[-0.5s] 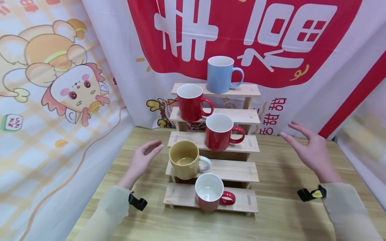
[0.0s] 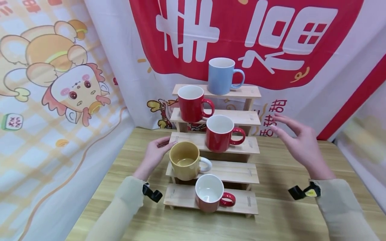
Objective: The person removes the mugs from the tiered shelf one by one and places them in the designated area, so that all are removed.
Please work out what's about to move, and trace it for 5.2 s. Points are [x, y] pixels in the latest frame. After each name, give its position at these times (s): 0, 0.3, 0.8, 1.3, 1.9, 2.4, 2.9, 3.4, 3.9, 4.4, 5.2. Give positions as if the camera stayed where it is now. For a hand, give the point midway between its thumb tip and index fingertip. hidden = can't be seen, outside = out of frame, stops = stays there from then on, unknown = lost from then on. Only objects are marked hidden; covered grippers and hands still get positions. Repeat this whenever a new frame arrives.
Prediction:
light blue mug: [222, 76] [222, 76] [222, 76] [221, 76] [223, 76] [253, 70] [293, 71] [302, 93] [286, 120] [273, 138] [269, 143]
right hand: [269, 121] [259, 104] [247, 70] [232, 70] [235, 71] [267, 66] [310, 68] [317, 91] [297, 120] [280, 138] [272, 147]

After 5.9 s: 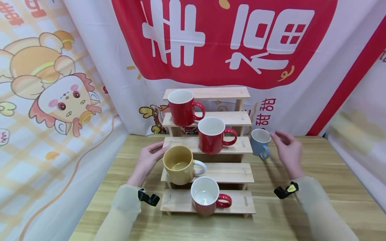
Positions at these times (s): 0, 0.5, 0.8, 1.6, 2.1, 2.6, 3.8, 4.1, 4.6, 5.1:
red mug with white inside: [182, 107] [182, 107] [182, 107] [181, 107] [181, 107] [181, 107] [227, 82] [254, 86] [284, 96] [297, 107]
right hand: [270, 132] [254, 111] [235, 107] [192, 104] [191, 106] [192, 105] [241, 82] [268, 85] [297, 98] [309, 110]

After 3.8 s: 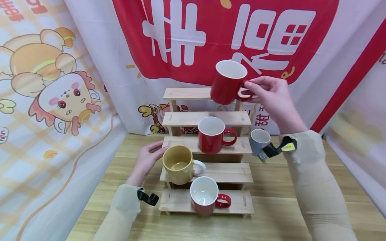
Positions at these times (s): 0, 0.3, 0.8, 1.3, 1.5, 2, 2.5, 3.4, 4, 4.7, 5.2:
red mug with white inside: [229, 82] [256, 86] [285, 97] [297, 108] [297, 114] [290, 131] [283, 140] [283, 143] stops
right hand: [243, 82] [269, 86] [298, 99] [309, 111] [307, 117] [296, 134] [289, 143] [291, 141] [274, 117] [239, 124] [224, 129]

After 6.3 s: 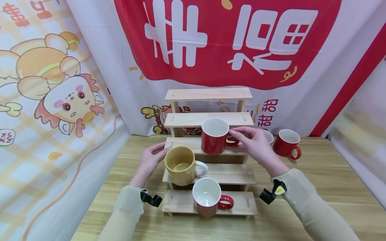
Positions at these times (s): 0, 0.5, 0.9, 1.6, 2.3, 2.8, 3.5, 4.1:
red mug with white inside: [215, 136] [217, 136] [219, 136] [251, 133] [285, 137] [316, 135] [325, 137] [314, 144]
right hand: [227, 132] [229, 132] [232, 133] [266, 133] [303, 140] [333, 138] [336, 140] [320, 146]

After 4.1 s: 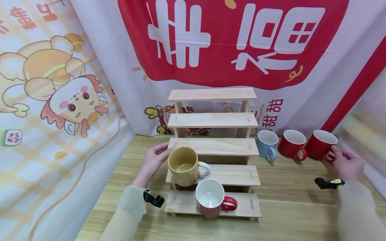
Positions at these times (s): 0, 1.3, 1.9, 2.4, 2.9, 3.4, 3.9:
right hand: [327, 147] [328, 127] [282, 126] [231, 152] [205, 164] [197, 164] [198, 164]

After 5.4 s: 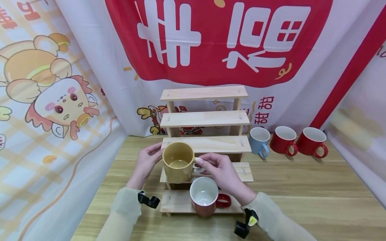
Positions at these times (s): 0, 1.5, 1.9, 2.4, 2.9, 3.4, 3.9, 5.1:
yellow mug with white handle: [179, 162] [241, 135] [268, 129] [288, 131] [278, 146] [268, 162] [265, 164] [264, 167]
right hand: [194, 160] [258, 139] [286, 136] [304, 137] [290, 151] [278, 165] [275, 167] [275, 154]

